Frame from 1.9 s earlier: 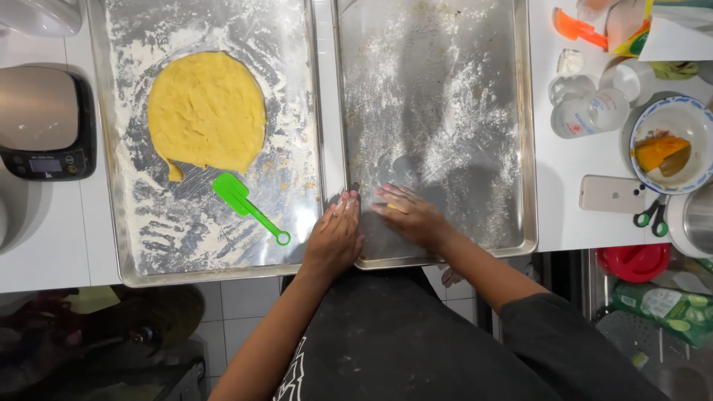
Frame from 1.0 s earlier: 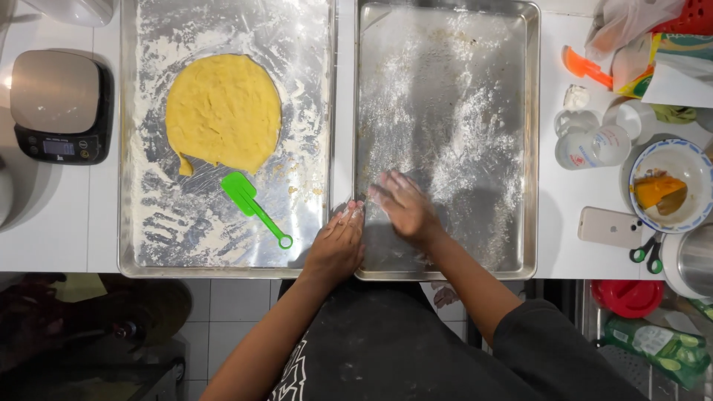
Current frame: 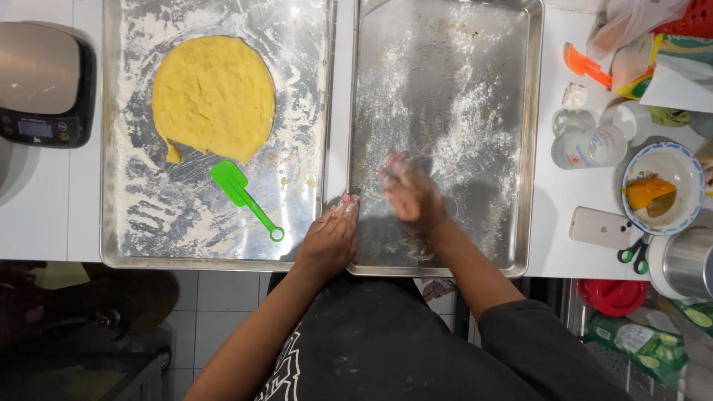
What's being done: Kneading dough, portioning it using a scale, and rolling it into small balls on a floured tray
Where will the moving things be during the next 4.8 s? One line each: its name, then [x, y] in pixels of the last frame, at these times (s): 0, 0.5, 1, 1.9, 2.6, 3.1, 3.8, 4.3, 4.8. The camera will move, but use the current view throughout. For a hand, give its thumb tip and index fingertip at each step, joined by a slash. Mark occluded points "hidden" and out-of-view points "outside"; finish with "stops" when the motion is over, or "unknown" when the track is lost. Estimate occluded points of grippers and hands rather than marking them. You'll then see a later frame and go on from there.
small yellow dough ball: [405, 201] [406, 198] [408, 194] [423, 189] [422, 201] [408, 203] [416, 193] [410, 149] [388, 17]
left hand: [356, 238]/[359, 206] [357, 239]/[359, 207] [356, 239]/[359, 206] [366, 224]/[372, 203] [401, 194]/[403, 185] [404, 185]/[416, 186] [375, 167]/[423, 165] [337, 153]/[370, 143] [172, 217]/[211, 193]
right hand: [385, 188]/[379, 181] [396, 184]/[401, 162] [398, 203]/[397, 189] [432, 199]/[473, 168] [404, 208]/[419, 186] [398, 208]/[417, 163] [401, 221]/[423, 172] [406, 150]/[407, 137] [375, 31]/outside

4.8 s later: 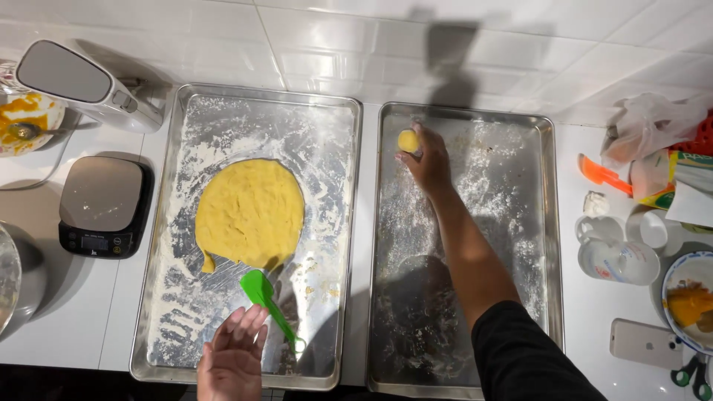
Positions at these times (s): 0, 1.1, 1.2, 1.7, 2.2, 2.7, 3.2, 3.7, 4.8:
small yellow dough ball: hidden hidden hidden hidden hidden hidden [195, 234] [186, 240] [101, 194]
green spatula: [270, 304] [269, 298] [273, 296] [303, 290] [246, 270] [237, 234] [244, 247] [219, 223] [270, 287]
left hand: [203, 344]/[240, 312] [152, 335]/[150, 327] [173, 299]/[164, 292] [227, 227]/[211, 226] [224, 225]/[216, 222] [201, 231]/[198, 229] [197, 229]/[195, 229] [186, 242]/[187, 239] [103, 187]/[98, 168]
right hand: [397, 154]/[413, 125] [275, 346]/[294, 314] [274, 335]/[287, 315] [298, 339]/[306, 326] [228, 313]/[235, 303] [229, 270]/[241, 271] [243, 279]/[249, 283] [216, 255]/[223, 253] [251, 316]/[262, 326]

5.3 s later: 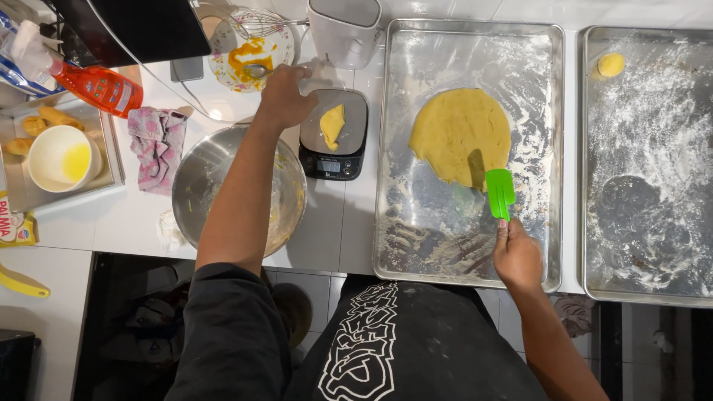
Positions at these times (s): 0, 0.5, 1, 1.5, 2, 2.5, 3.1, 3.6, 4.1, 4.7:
small yellow dough ball: [332, 125] [332, 125] [335, 124] [331, 118] [332, 124] [332, 124] [332, 124] [332, 124] [337, 117] [449, 179]
green spatula: [501, 202] [497, 198] [478, 199] [469, 197] [433, 187] [496, 203] [530, 223] [524, 221] [486, 228] [535, 248]
tiny yellow dough scrap: hidden hidden hidden [307, 116] [279, 69] [436, 96] hidden hidden hidden hidden
left hand: [314, 97]/[310, 74] [320, 102]/[318, 80] [339, 152]/[321, 133] [296, 116]/[300, 117] [272, 71]/[277, 75] [438, 107]/[441, 98] [444, 156]/[454, 146] [430, 149]/[460, 133] [336, 120]/[318, 114] [443, 173]/[443, 154]
right hand: [503, 223]/[503, 237] [501, 221]/[502, 235] [478, 220]/[476, 234] [468, 217]/[472, 231] [439, 210]/[444, 212] [495, 224]/[495, 235] [524, 245]/[521, 259] [513, 241]/[509, 254] [492, 257]/[493, 243] [480, 221]/[490, 184]

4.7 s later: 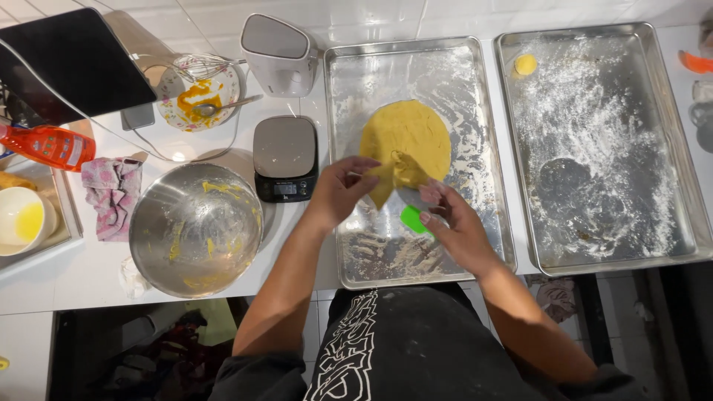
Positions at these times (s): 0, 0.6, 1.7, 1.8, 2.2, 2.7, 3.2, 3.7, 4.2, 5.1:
small yellow dough ball: [381, 184] [436, 203] [457, 208] [458, 208] [459, 201] [448, 202] [461, 200] [453, 208] [447, 209] [445, 206]
left hand: [380, 179]/[378, 163] [438, 205]/[431, 199] [428, 196]/[442, 192] [451, 209]/[443, 174] [447, 201]/[444, 193] [439, 197]/[438, 195] [453, 205]/[435, 182] [456, 212]/[443, 195] [453, 209]/[448, 187] [448, 209]/[443, 190]
right hand: [420, 218]/[426, 184] [443, 191]/[449, 179] [461, 207]/[466, 189] [462, 209]/[465, 195] [465, 192]/[474, 184] [451, 206]/[457, 201] [462, 202]/[470, 192] [452, 224]/[463, 210] [494, 213]/[479, 196] [468, 227]/[464, 206]

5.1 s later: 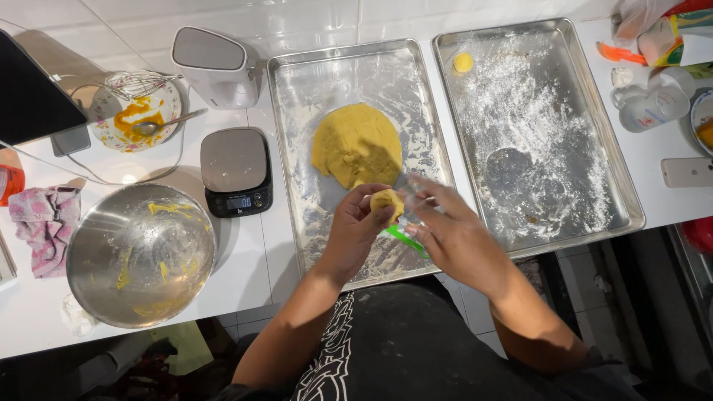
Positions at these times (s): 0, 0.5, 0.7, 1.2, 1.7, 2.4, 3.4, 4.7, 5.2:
small yellow dough ball: [387, 205] [400, 214] [389, 203] [385, 202] [379, 199] [380, 199] [392, 200] [389, 194] [381, 199]
left hand: [393, 208]/[388, 190] [399, 231]/[396, 178] [395, 210]/[388, 184] [386, 207]/[387, 186] [376, 195]/[378, 180] [376, 203]/[374, 181] [384, 203]/[387, 181] [382, 196]/[382, 178] [382, 198]/[385, 174]
right hand: [408, 224]/[403, 204] [410, 218]/[413, 212] [395, 207]/[400, 202] [391, 211]/[385, 205] [385, 221]/[384, 186] [411, 198]/[413, 167] [392, 204]/[399, 186] [397, 206]/[409, 161] [412, 188]/[401, 168]

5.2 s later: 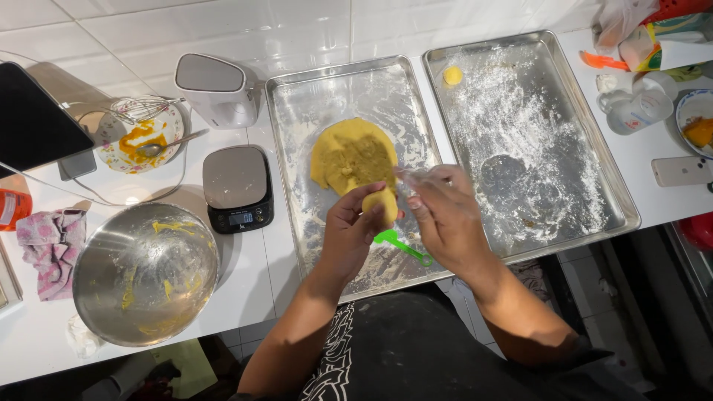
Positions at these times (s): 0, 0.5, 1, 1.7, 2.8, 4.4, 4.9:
small yellow dough ball: [380, 207] [389, 217] [382, 202] [388, 205] [397, 207] [478, 68] [475, 68]
left hand: [381, 206]/[383, 183] [376, 208]/[395, 181] [372, 201]/[380, 185] [379, 216]/[373, 195] [403, 216]/[392, 206] unknown
right hand: [410, 194]/[398, 176] [398, 210]/[401, 210] [393, 224]/[390, 192] [401, 210]/[410, 173] [393, 235]/[400, 201] [475, 72]/[483, 57] [470, 78]/[477, 55]

